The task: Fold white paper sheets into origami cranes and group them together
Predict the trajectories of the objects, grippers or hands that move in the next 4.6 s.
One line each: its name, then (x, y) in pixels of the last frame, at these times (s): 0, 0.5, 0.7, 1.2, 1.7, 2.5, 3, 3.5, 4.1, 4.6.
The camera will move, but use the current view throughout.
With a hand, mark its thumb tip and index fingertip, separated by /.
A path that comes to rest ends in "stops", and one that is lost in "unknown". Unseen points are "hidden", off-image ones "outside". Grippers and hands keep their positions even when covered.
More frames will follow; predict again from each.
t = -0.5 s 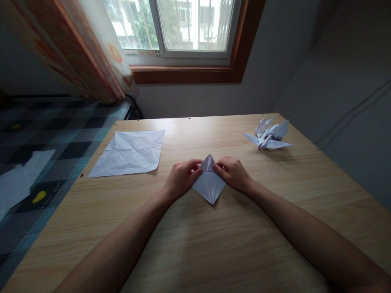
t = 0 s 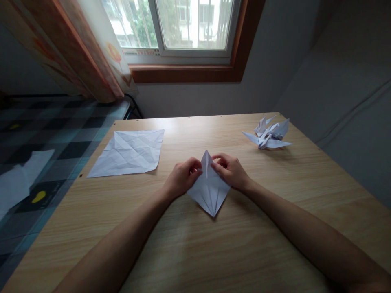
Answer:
partly folded white origami paper: (209, 185) (211, 195) (211, 200) (207, 180) (212, 184) (212, 182) (213, 182) (213, 182) (212, 176) (211, 169)
left hand: (199, 172)/(200, 169) (203, 181)/(210, 175) (206, 184)/(212, 179) (199, 169)/(201, 159) (200, 172)/(203, 173) (212, 189)/(204, 188) (210, 187)/(205, 186) (210, 190)/(205, 165) (199, 169)/(199, 173) (204, 176)/(207, 168)
right hand: (212, 165)/(210, 162) (213, 160)/(213, 162) (214, 158)/(215, 163) (212, 168)/(210, 165) (225, 171)/(217, 178) (219, 197)/(215, 179) (218, 217)/(216, 184) (217, 183)/(216, 168) (221, 169)/(217, 171) (208, 189)/(209, 181)

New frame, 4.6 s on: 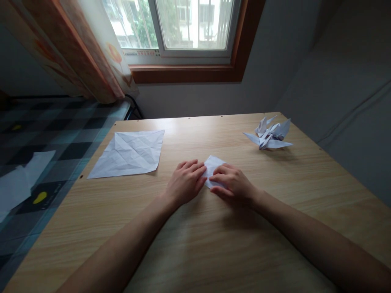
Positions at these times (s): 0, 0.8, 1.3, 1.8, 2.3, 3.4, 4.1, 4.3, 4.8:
left hand: (204, 177)/(207, 169) (200, 175)/(203, 168) (205, 191)/(207, 177) (204, 192)/(202, 181) (202, 181)/(198, 183) (202, 181)/(199, 183) (200, 176)/(194, 179) (199, 175)/(194, 180) (199, 177)/(207, 176)
right hand: (208, 190)/(210, 182) (213, 182)/(215, 156) (215, 201)/(210, 164) (214, 192)/(215, 178) (214, 184)/(221, 186) (219, 177)/(222, 182) (216, 174)/(220, 176) (215, 173)/(220, 175) (221, 175)/(228, 178)

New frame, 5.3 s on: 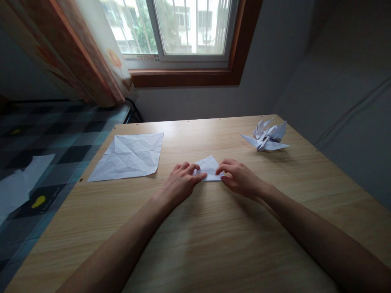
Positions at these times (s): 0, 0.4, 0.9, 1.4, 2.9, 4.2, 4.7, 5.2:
partly folded white origami paper: (209, 168) (208, 169) (209, 169) (210, 173) (207, 177) (206, 174) stops
left hand: (197, 179)/(207, 177) (192, 176)/(200, 172) (200, 182)/(203, 183) (203, 185)/(203, 177) (207, 187)/(203, 179) (208, 196)/(210, 176) (209, 198)/(206, 164) (209, 201)/(202, 157)
right hand: (225, 176)/(218, 177) (214, 187)/(210, 188) (212, 191)/(209, 192) (210, 204)/(201, 203) (212, 173)/(209, 171) (211, 180)/(210, 175) (208, 189)/(207, 163) (208, 181)/(209, 157)

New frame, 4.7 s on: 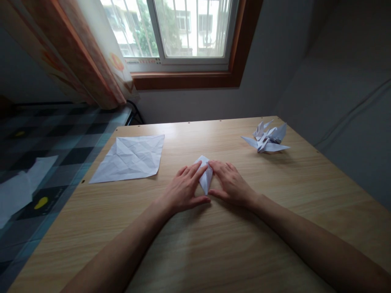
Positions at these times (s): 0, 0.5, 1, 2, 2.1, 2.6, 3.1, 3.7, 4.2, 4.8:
partly folded white origami paper: (205, 174) (205, 174) (208, 176) (208, 177) (208, 177) (207, 173) (210, 172) (214, 170) (211, 169) (207, 167)
left hand: (209, 200)/(207, 166) (209, 202)/(203, 159) (205, 195)/(201, 174) (204, 191)/(203, 177) (203, 189)/(203, 179) (195, 182)/(195, 183) (203, 183)/(198, 186) (204, 193)/(218, 194) (202, 184)/(206, 181) (203, 180)/(200, 178)
right hand: (209, 191)/(207, 164) (209, 183)/(209, 158) (219, 180)/(212, 174) (224, 178)/(214, 174) (223, 177)/(215, 176) (220, 175)/(223, 180) (209, 181)/(204, 182) (204, 187)/(196, 177) (216, 178)/(211, 171) (220, 182)/(210, 181)

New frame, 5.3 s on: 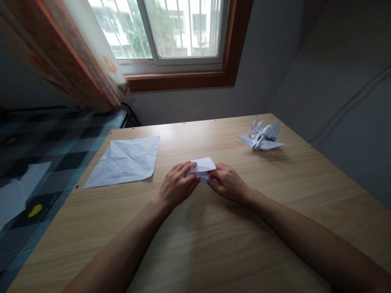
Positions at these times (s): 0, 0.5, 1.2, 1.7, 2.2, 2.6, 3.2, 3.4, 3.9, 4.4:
partly folded white origami paper: (203, 168) (199, 164) (197, 168) (195, 168) (193, 168) (196, 168) (194, 167) (195, 167) (193, 165) (193, 164)
left hand: (198, 179)/(195, 180) (195, 176)/(195, 161) (179, 174)/(192, 167) unknown
right hand: (209, 181)/(211, 182) (204, 179)/(209, 181) (206, 178)/(202, 176) (206, 178)/(202, 178) (207, 178)/(201, 175) (206, 178)/(201, 176) (207, 178)/(201, 175) (207, 178)/(202, 174) (207, 179)/(196, 175) (207, 180)/(193, 176)

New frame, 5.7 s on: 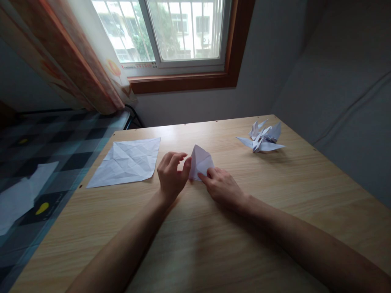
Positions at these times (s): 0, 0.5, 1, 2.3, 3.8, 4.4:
partly folded white origami paper: (200, 164) (205, 170) (202, 175) (204, 169) (198, 193) (194, 195)
left hand: (188, 160)/(187, 161) (199, 187)/(202, 179) (197, 186)/(201, 182) (202, 192)/(204, 191) (190, 169)/(194, 168) (192, 171)/(196, 174)
right hand: (206, 182)/(199, 177) (205, 189)/(199, 187) (217, 178)/(210, 178) (220, 171)/(222, 172) (197, 180)/(196, 177) (199, 163)/(200, 168)

